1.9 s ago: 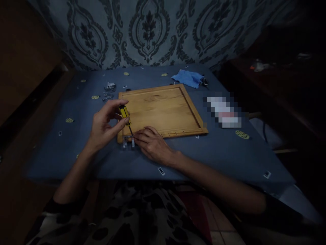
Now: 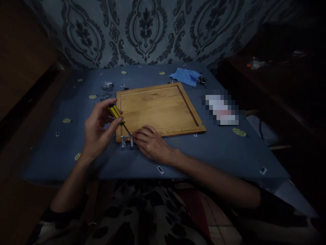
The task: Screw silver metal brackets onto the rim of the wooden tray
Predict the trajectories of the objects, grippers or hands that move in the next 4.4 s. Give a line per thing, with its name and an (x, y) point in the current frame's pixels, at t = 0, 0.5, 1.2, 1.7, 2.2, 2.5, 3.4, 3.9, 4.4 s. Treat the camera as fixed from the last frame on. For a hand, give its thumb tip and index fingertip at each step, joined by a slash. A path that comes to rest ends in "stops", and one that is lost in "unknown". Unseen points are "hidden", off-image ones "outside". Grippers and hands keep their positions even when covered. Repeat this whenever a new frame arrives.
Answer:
yellow and black screwdriver: (120, 119) (121, 120) (127, 120) (125, 120) stops
left hand: (125, 119)/(116, 100) (126, 121)/(118, 103) (129, 120)/(127, 103) (127, 119)/(122, 103) (127, 120)/(125, 103) (129, 121)/(123, 105) (125, 120)/(119, 104) (128, 120)/(122, 104) (129, 121)/(122, 104)

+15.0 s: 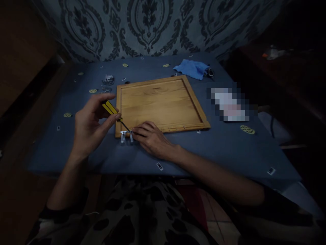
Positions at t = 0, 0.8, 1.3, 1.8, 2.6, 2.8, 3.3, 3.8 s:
left hand: (122, 113)/(115, 96) (126, 118)/(125, 101) (128, 119)/(128, 104) (127, 119)/(126, 103) (126, 117)/(120, 98) (126, 117)/(121, 99) (129, 118)/(126, 101) (129, 118)/(127, 102)

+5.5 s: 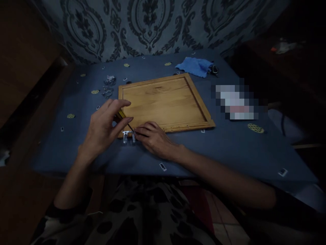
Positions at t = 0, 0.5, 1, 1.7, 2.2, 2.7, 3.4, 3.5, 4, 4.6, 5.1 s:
left hand: (131, 117)/(130, 105) (130, 119)/(133, 102) (125, 114)/(122, 99) (129, 119)/(130, 105) (131, 119)/(130, 106) (134, 120)/(135, 108) (130, 119)/(125, 105) (130, 119)/(125, 105) (132, 119)/(129, 111) (132, 118)/(136, 106) (126, 117)/(127, 102)

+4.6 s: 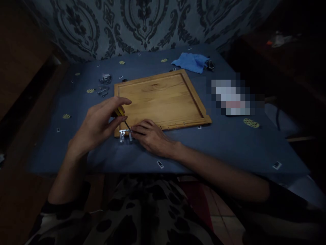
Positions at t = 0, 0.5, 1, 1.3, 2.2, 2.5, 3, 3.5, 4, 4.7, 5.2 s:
left hand: (126, 116)/(131, 104) (121, 116)/(121, 101) (122, 116)/(122, 103) (124, 116)/(124, 104) (125, 116)/(130, 108) (126, 117)/(133, 108) (121, 113)/(119, 100) (122, 115)/(123, 104) (122, 118)/(124, 113) (130, 118)/(132, 109) (129, 117)/(136, 103)

